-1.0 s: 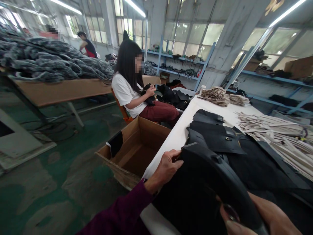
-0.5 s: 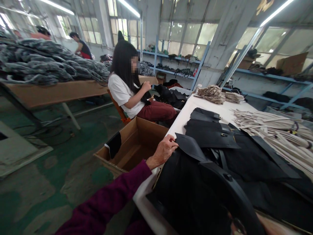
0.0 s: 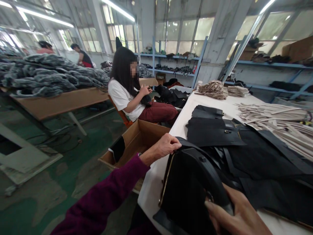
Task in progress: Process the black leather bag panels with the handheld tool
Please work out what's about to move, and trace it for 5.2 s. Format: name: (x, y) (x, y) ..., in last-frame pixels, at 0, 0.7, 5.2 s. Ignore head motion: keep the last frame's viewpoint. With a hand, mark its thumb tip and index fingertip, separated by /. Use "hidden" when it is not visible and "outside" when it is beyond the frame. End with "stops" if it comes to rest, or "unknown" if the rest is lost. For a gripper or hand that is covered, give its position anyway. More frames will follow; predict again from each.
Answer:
black handheld iron: hidden (207, 173) (189, 181)
black leather bag panel with zipper: (188, 189) (197, 198) (198, 150)
left hand: (182, 148)/(179, 153) (184, 150)/(179, 155) (172, 148)/(167, 150)

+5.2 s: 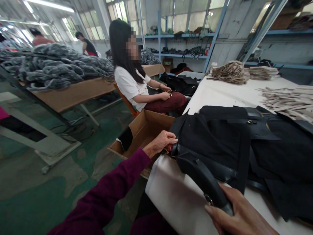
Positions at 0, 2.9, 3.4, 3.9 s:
black handheld iron: (202, 183) hidden hidden (227, 213)
black leather bag panel with zipper: (213, 145) hidden (198, 196) (204, 221)
left hand: (180, 141)/(174, 143) (116, 64)/(122, 61) (183, 174)/(181, 152) (185, 185)/(185, 159)

